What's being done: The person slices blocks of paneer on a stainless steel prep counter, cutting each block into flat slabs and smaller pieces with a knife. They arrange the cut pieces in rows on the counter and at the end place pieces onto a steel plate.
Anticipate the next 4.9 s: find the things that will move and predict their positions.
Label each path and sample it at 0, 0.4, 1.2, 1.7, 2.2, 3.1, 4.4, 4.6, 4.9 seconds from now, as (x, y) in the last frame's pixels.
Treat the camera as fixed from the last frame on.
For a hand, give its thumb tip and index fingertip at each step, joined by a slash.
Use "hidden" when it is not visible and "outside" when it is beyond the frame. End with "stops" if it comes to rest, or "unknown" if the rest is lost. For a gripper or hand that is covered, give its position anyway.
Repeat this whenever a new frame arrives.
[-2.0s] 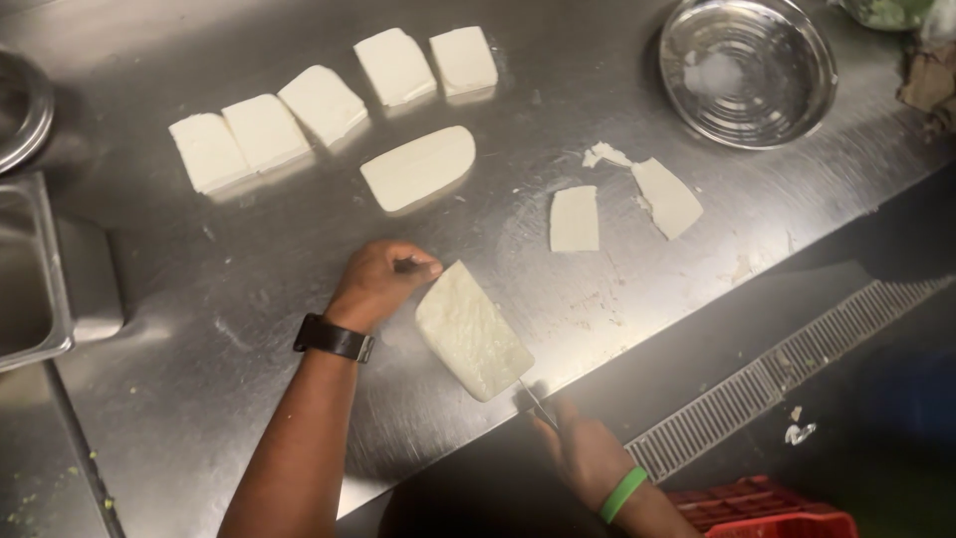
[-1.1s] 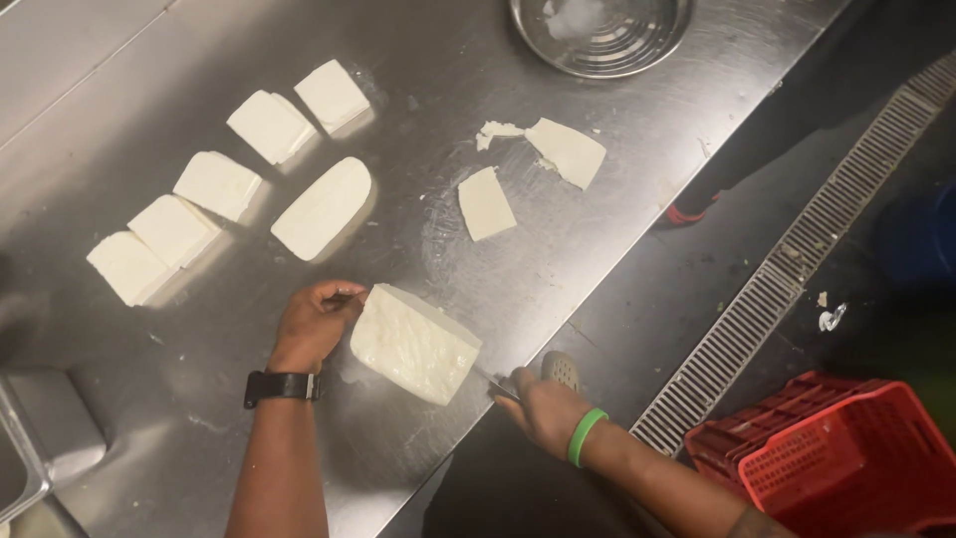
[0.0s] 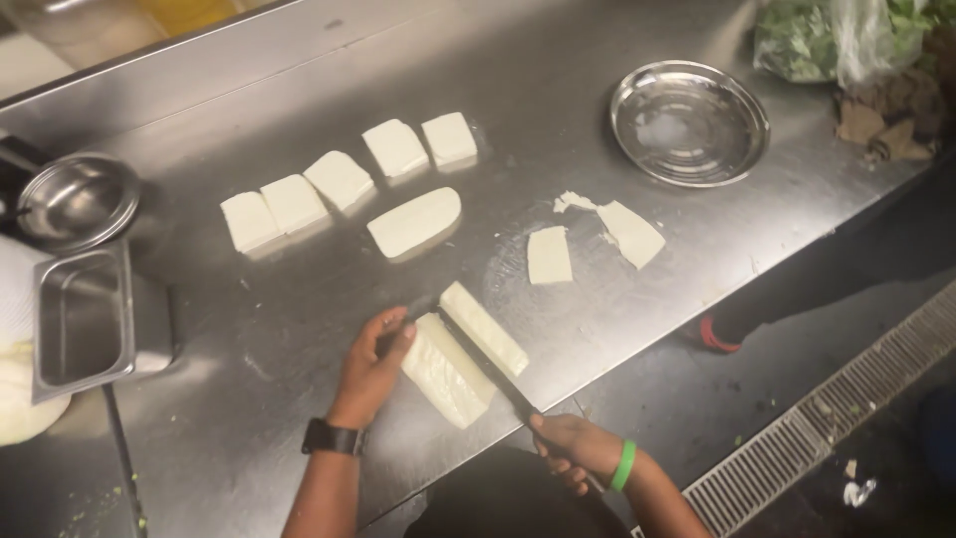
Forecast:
black-handled kitchen knife: (500, 380) (551, 367) (529, 380) (531, 388) (516, 397) (454, 395) (438, 408) stops
rounded paneer block: (445, 371) (455, 370) (428, 386) (426, 380) (409, 375) (382, 379) (397, 376) stops
thick paneer slab: (485, 327) (512, 321) stops
left hand: (413, 333)/(404, 311) (430, 373)/(406, 329) (415, 389)/(381, 345) (401, 366)/(358, 334) (423, 386)/(358, 335) (343, 370)/(312, 332) (371, 408)/(358, 357) (374, 400)/(357, 350) (346, 363)/(337, 333)
right hand: (532, 417)/(547, 453) (581, 423)/(582, 449) (561, 449)/(567, 430) (554, 456)/(551, 447) (543, 464)/(542, 451) (485, 464)/(483, 449) (467, 483)/(473, 459) stops

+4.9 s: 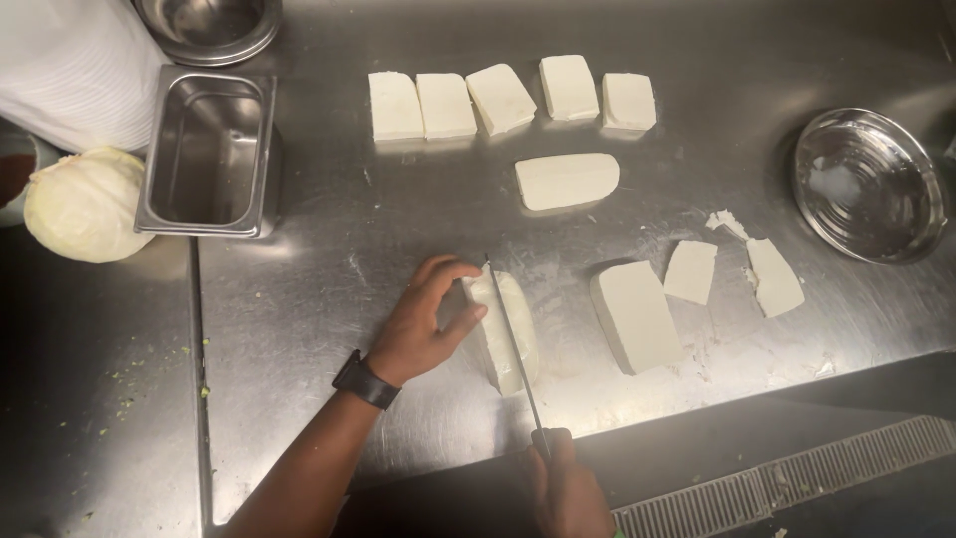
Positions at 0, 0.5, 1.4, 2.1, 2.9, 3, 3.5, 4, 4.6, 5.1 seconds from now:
black-handled kitchen knife: (521, 371) (521, 374) (523, 382) (528, 404) stops
left hand: (482, 310)/(476, 272) (479, 286)/(471, 274) (480, 272)/(475, 270) (493, 263)/(488, 263) (490, 265)/(488, 262) (488, 267)/(488, 262) (487, 264)/(483, 260) (476, 249)/(469, 244) (516, 342)/(473, 280) (518, 343)/(467, 282)
right hand: (534, 455)/(548, 431) (536, 459)/(550, 444) (533, 460)/(549, 443) (530, 456)/(551, 452) (525, 434)/(542, 427) (524, 433)/(547, 427) (519, 439)/(535, 437) (516, 433)/(541, 423) (519, 456)/(531, 420) (523, 451)/(543, 436)

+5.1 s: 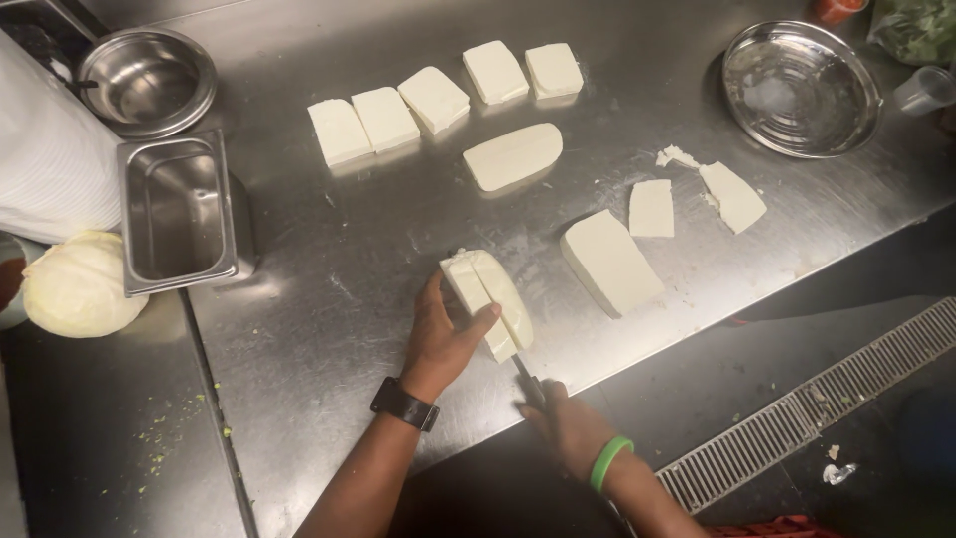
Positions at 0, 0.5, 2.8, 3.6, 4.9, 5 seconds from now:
black-handled kitchen knife: (520, 366) (543, 405) (576, 344) (564, 360) (558, 335) (560, 336)
rounded paneer block: (491, 303) (510, 329) (539, 325) (543, 333) (524, 326) (537, 321)
left hand: (496, 309)/(439, 267) (522, 337)/(461, 289) (538, 365)/(526, 307) (545, 326)/(513, 281) (542, 314)/(503, 302) (556, 311)/(506, 295)
right hand: (527, 408)/(545, 392) (553, 441)/(573, 427) (618, 411)/(615, 388) (604, 428)/(598, 403) (600, 408)/(596, 383) (598, 409)/(595, 386)

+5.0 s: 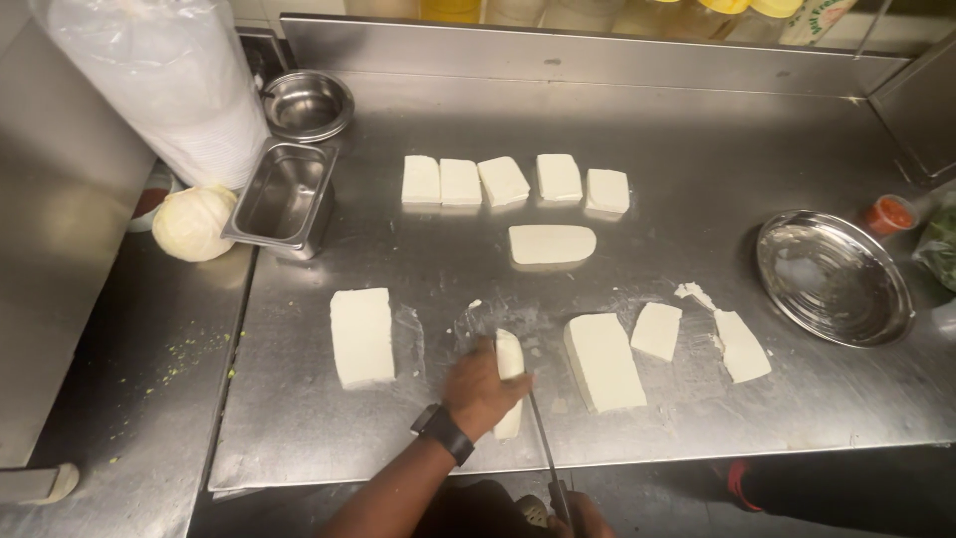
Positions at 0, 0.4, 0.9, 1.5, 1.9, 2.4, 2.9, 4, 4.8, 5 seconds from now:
black-handled kitchen knife: (541, 427) (537, 448) (534, 452) (526, 428) (524, 426) (524, 429) (527, 428) (543, 422) stops
left hand: (527, 378)/(492, 352) (508, 390)/(492, 336) (485, 395)/(505, 369) (484, 397)/(501, 372) (487, 379)/(494, 347) (504, 372)/(488, 334) (502, 372)/(486, 333) (508, 372)/(490, 331) (504, 366)/(481, 332) (511, 385)/(487, 358)
right hand: (552, 516)/(558, 491) (543, 525)/(554, 489) (538, 534)/(551, 494) (533, 513)/(543, 498) (531, 516)/(543, 488) (532, 521)/(549, 501) (539, 513)/(548, 495) (552, 510)/(562, 494) stops

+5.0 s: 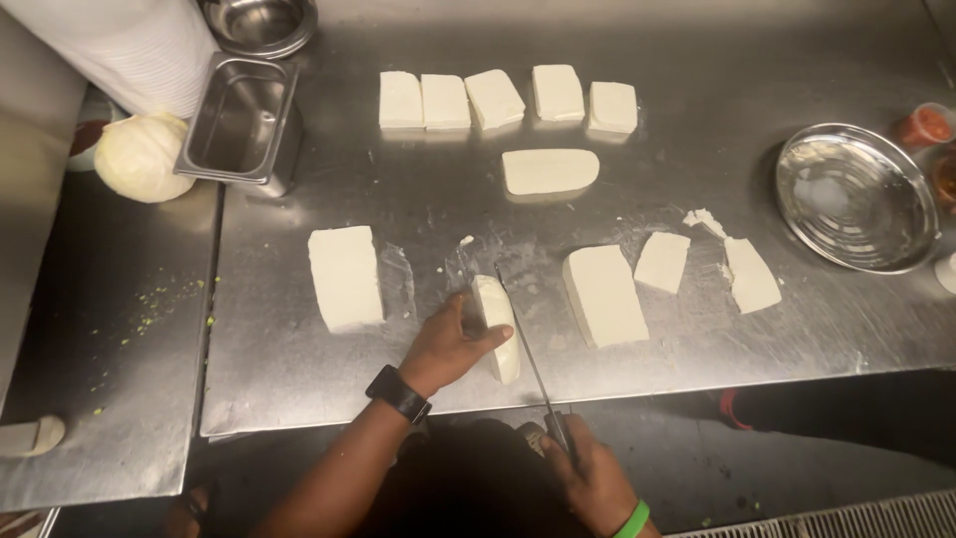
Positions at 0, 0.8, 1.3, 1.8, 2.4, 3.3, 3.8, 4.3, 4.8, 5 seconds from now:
black-handled kitchen knife: (533, 363) (549, 361) (550, 360) (549, 359) (546, 369) (542, 376) (524, 382) (521, 364) (515, 353) (512, 353)
rounded paneer block: (497, 327) (462, 342) (469, 343) (476, 317) (493, 318) (516, 314) (498, 316) stops
left hand: (502, 326)/(478, 297) (445, 332)/(453, 314) (467, 345)/(473, 309) (478, 294)/(477, 287) (471, 292)/(438, 265) (539, 342)/(511, 258) (513, 357)/(508, 261) (519, 263)/(515, 260) (518, 256)/(514, 257) (516, 255)/(512, 255)
right hand: (548, 443)/(552, 428) (566, 438)/(571, 418) (558, 429)/(566, 415) (557, 430)/(566, 417) (556, 445)/(558, 430) (539, 453)/(549, 432) (532, 461)/(542, 442) (525, 455)/(540, 430) (513, 436)/(520, 419) (511, 433)/(516, 417)

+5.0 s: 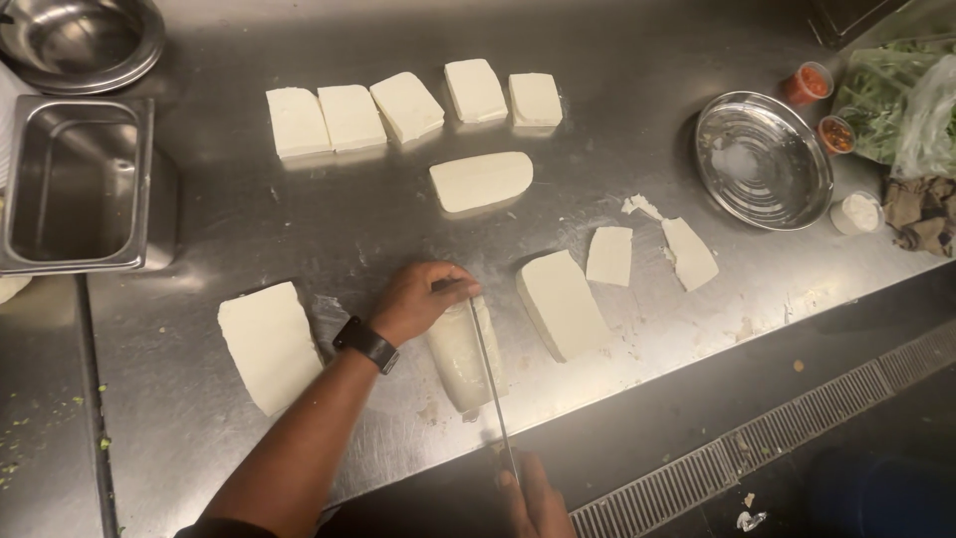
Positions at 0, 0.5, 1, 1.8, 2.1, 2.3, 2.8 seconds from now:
black-handled kitchen knife: (493, 392) (490, 390) (489, 386) (490, 387) (494, 409) (493, 388) (488, 373)
left hand: (477, 289)/(471, 287) (472, 288)/(469, 286) (471, 287)/(467, 285) (473, 294)/(464, 289) (475, 298)/(460, 287) (469, 287)/(454, 274) (463, 284)/(446, 276)
right hand: (508, 473)/(507, 451) (506, 474)/(508, 447) (507, 468)/(504, 441) (505, 470)/(516, 457) (503, 466)/(512, 449) (504, 438)/(503, 425) (497, 433)/(496, 425)

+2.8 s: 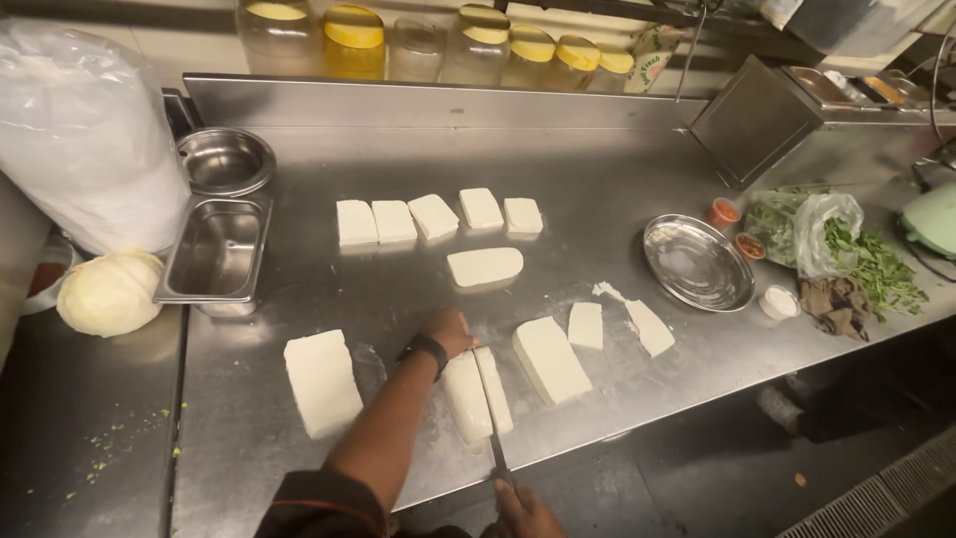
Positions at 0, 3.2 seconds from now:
left hand: (475, 349)/(461, 344) (473, 424)/(490, 384)

